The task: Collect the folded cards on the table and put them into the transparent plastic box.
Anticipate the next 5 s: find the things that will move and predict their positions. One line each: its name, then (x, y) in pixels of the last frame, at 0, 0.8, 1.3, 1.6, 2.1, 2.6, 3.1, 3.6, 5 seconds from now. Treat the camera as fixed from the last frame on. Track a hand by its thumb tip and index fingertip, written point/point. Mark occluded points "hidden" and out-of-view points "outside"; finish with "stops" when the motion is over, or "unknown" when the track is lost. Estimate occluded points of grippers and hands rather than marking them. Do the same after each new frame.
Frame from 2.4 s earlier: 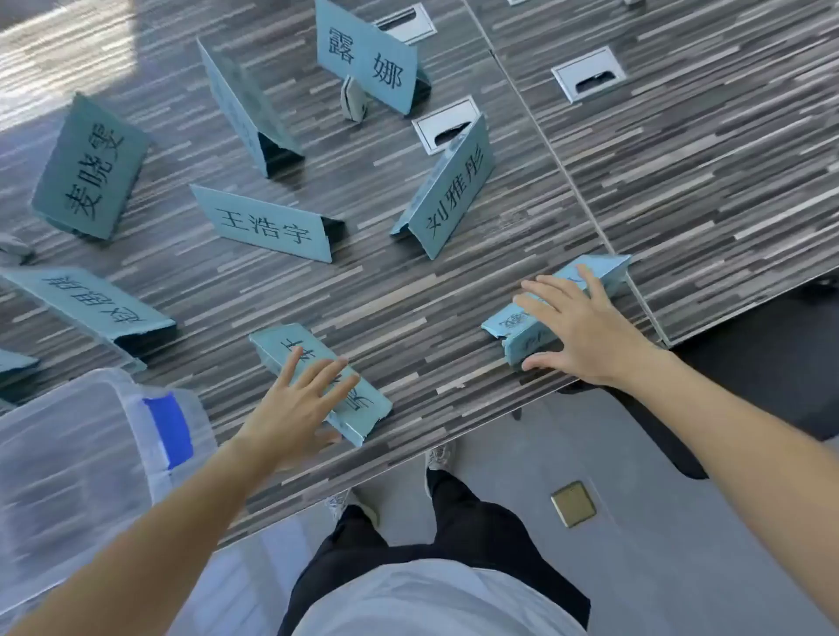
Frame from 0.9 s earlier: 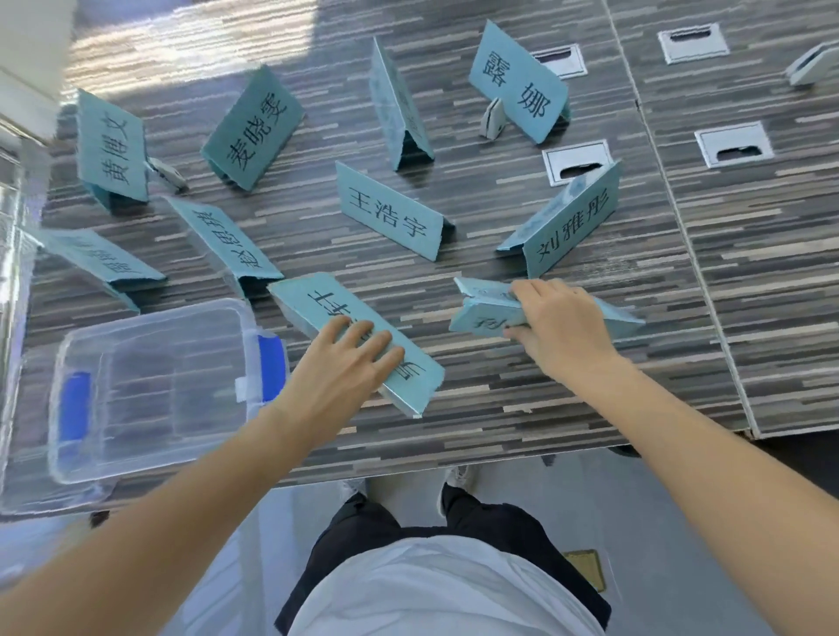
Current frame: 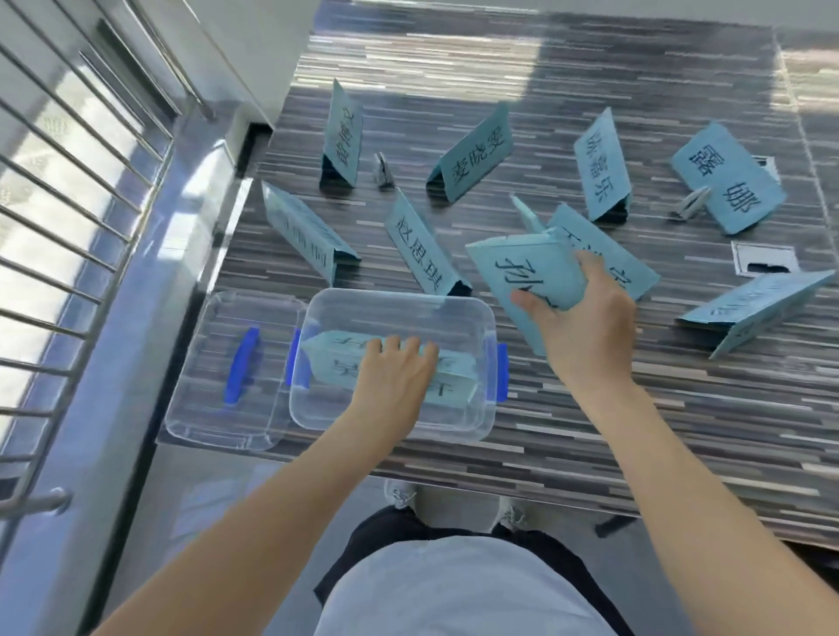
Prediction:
teal folded name card 吴梓轩: (389, 367) (393, 370) (365, 370) hidden hidden hidden hidden hidden hidden
teal folded name card 孙若曦: (535, 278) (487, 261) (387, 335) (402, 375) (397, 369) (412, 363) stops
teal folded name card 王浩宇: (606, 253) (606, 253) (606, 253) (606, 253) (606, 253) (606, 253) (606, 253) (606, 253) (582, 237)
teal folded name card 刘雅彤: (756, 308) (756, 308) (756, 308) (756, 308) (756, 308) (756, 308) (756, 308) (756, 308) (743, 285)
left hand: (408, 384)/(421, 351) (416, 382)/(413, 344) (302, 350)/(296, 333) (299, 349)/(295, 332) (305, 349)/(296, 328) (464, 313)/(471, 272) (650, 301)/(668, 254) (638, 294)/(658, 244) (565, 281)/(579, 246)
right hand: (514, 291)/(554, 259) (456, 267)/(506, 240) (379, 357)/(396, 316) (381, 382)/(385, 354) (369, 371)/(382, 329) (543, 323)/(558, 295) (764, 327)/(774, 289) (773, 347)/(755, 296) (722, 309)/(737, 272)

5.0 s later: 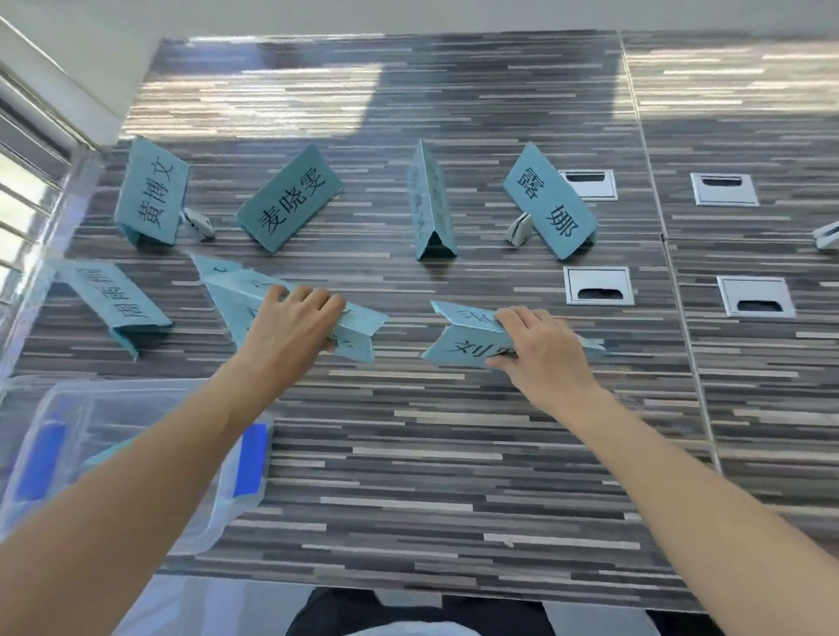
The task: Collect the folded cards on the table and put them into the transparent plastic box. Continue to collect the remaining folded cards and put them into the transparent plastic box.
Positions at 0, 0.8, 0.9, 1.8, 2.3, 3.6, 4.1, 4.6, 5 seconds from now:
teal folded name card 王浩宇: (296, 312) outside outside (126, 461) outside hidden hidden hidden hidden
teal folded name card 刘雅彤: (511, 336) (186, 343) (174, 341) (213, 338) (151, 367) (187, 457) (195, 455) stops
left hand: (323, 349)/(328, 311) (93, 461)/(77, 424) (103, 469)/(90, 439) (198, 475)/(212, 433) (30, 434)/(29, 408) (7, 422)/(9, 394) (159, 347)/(163, 307) (417, 234)/(385, 199) (466, 199)/(421, 171)
right hand: (492, 363)/(502, 323) (112, 374)/(168, 346) (86, 372)/(152, 346) (107, 359)/(147, 340) (37, 408)/(75, 362) (112, 446)/(139, 414) (260, 368)/(289, 340) (488, 271)/(523, 235) (551, 228)/(586, 181)

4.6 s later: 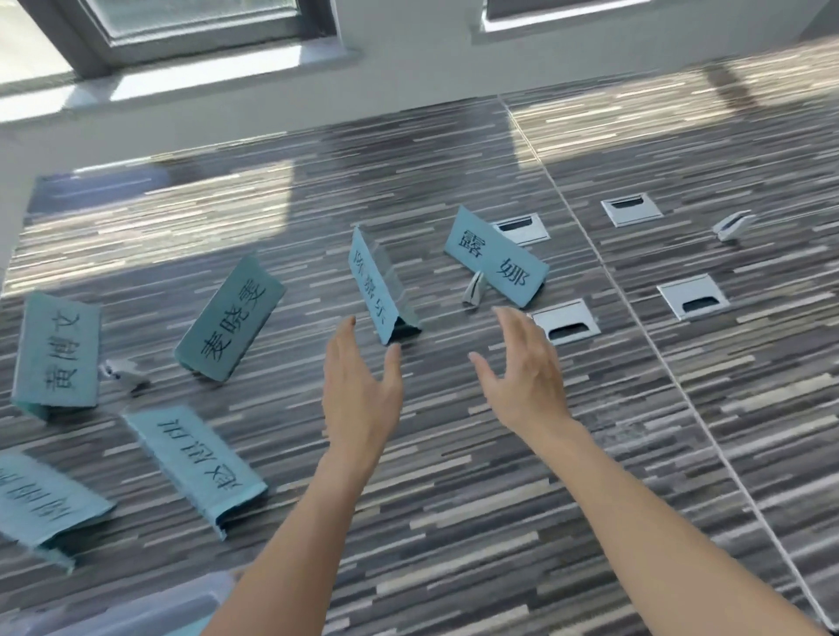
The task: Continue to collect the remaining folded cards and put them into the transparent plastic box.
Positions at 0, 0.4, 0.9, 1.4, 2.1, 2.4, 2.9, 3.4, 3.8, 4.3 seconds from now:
teal folded name card 陈嘉乐: (380, 285) (380, 285) (388, 280) (390, 267) (270, 395) outside outside outside outside outside
teal folded name card 露娜: (496, 257) (496, 257) (490, 259) (501, 250) (438, 324) (310, 455) (212, 594) (223, 582) (207, 586) outside
left hand: (395, 342)/(348, 312) (421, 280)/(369, 264) (404, 296)/(367, 266) (402, 291)/(368, 256) (280, 449)/(216, 372) outside outside outside outside outside
right hand: (474, 355)/(498, 312) (509, 286)/(527, 237) (500, 283)/(497, 221) (513, 276)/(519, 211) (439, 379)/(484, 285) (302, 527)/(348, 439) outside/(226, 622) outside/(228, 611) outside/(204, 625) outside

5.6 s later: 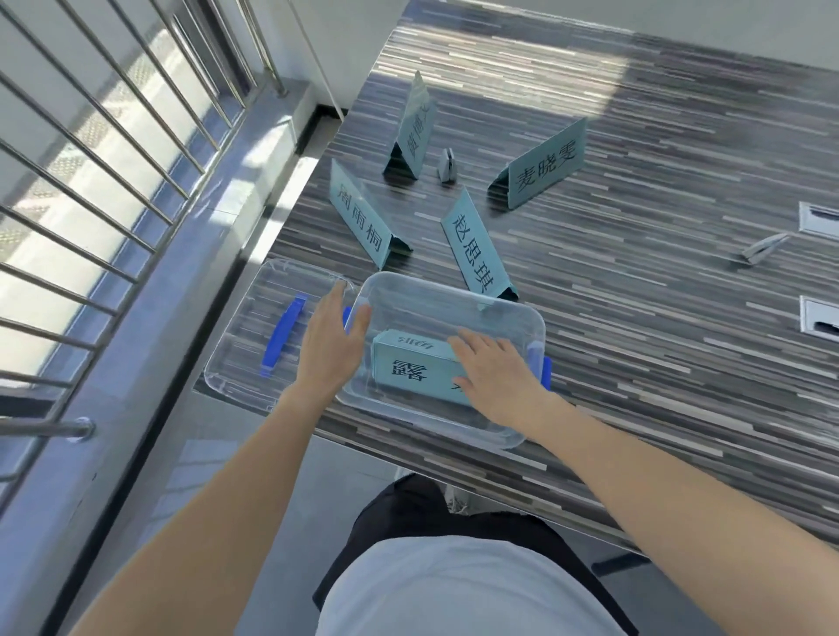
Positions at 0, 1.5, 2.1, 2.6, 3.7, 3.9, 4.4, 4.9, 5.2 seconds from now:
teal folded name card 周雨桐: (364, 216) (365, 215) (365, 203) (385, 204) (435, 363) stops
teal folded name card 赵思琪: (476, 249) (476, 249) (477, 227) (524, 187) (587, 263) (589, 269) (579, 273) (471, 309) (444, 353)
left hand: (367, 303)/(342, 280) (366, 251)/(392, 219) (372, 227)/(384, 210) (404, 236)/(419, 200) (448, 390)/(463, 360) (450, 390)/(463, 363) (469, 356)/(466, 330) (360, 319)/(343, 297) (356, 317)/(346, 304)
right hand: (455, 373)/(451, 334) (473, 287)/(482, 214) (490, 267)/(497, 197) (529, 248)/(565, 160) (563, 328)/(646, 267) (564, 332)/(643, 271) (558, 338)/(638, 276) (501, 365)/(510, 286) (487, 376)/(449, 320)

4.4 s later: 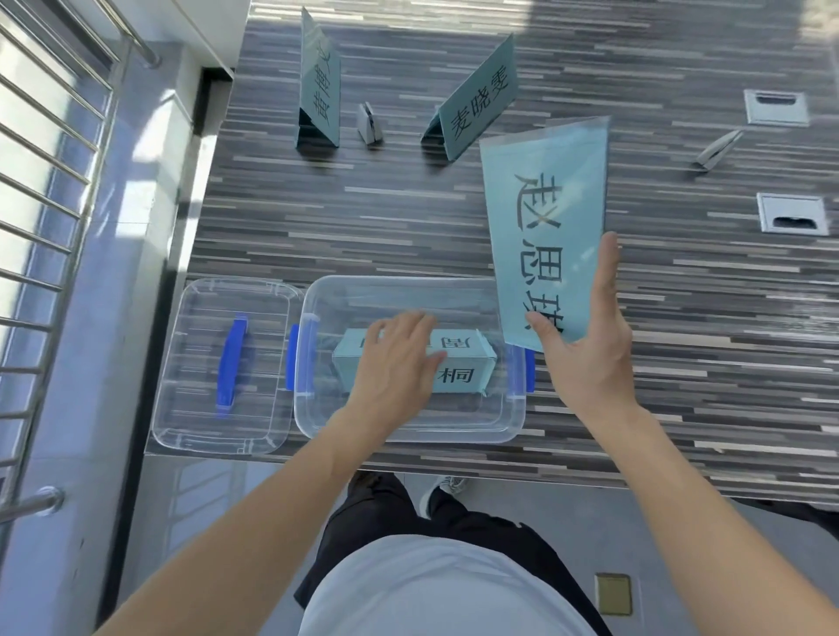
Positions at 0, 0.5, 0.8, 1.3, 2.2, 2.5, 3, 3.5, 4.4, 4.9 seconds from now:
teal folded name card 赵思琪: (544, 236) (432, 301) (414, 350) (413, 360) stops
teal folded name card 黄博文: (319, 80) (319, 80) (319, 80) (319, 80) (319, 80) (319, 80) (319, 80) (319, 80) (321, 70) (323, 30)
teal folded name card 麦晓雯: (475, 98) (475, 98) (475, 98) (475, 98) (475, 98) (475, 98) (475, 98) (475, 98) (467, 82) (462, 91)
left hand: (441, 350)/(433, 321) (311, 339)/(284, 315) (305, 337)/(290, 321) (305, 338)/(291, 320) (377, 245)/(332, 202) (383, 150)/(341, 103) (361, 79)/(320, 31) (344, 88)/(304, 37) (330, 100)/(303, 23) (323, 84)/outside
right hand: (534, 314)/(614, 236) (479, 358)/(471, 276) (466, 365)/(411, 322) (485, 363)/(395, 346) (489, 263)/(487, 199) (498, 178)/(496, 114) (481, 114)/(459, 63) (472, 123)/(437, 80) (463, 105)/(427, 66) (464, 116)/(442, 31)

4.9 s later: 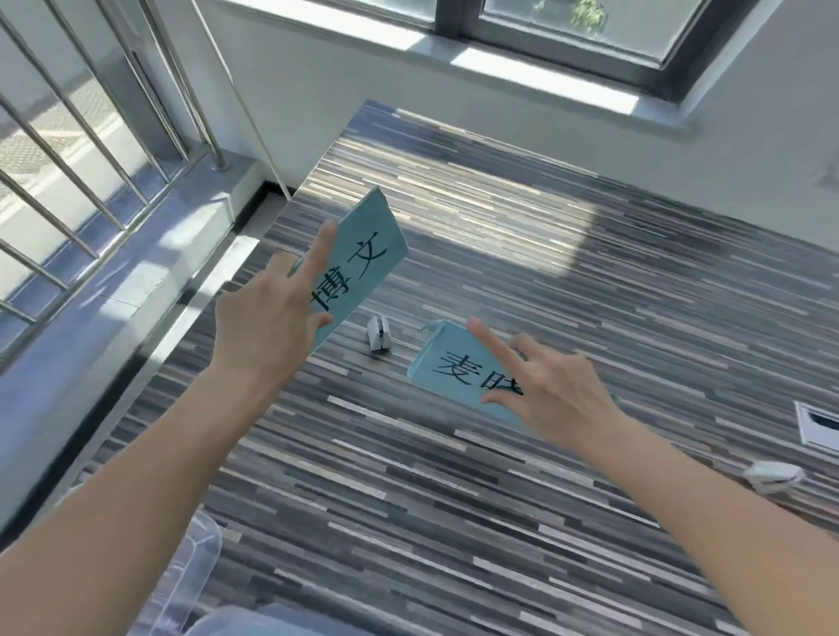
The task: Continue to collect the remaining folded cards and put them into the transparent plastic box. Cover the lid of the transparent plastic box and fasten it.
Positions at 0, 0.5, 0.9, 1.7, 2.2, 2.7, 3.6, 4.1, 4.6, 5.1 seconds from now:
teal folded name card 黄博文: (346, 269) (324, 400) outside outside outside outside hidden hidden hidden hidden
teal folded name card 麦晓雯: (488, 380) (520, 513) outside outside outside outside outside outside outside outside
left hand: (327, 322)/(322, 223) (283, 490)/(274, 360) outside outside outside outside outside outside outside (71, 631)/(40, 603)
right hand: (483, 402)/(479, 319) (500, 503)/(569, 420) (511, 625)/(636, 545) outside outside outside outside outside outside/(131, 613) (157, 544)/(193, 506)

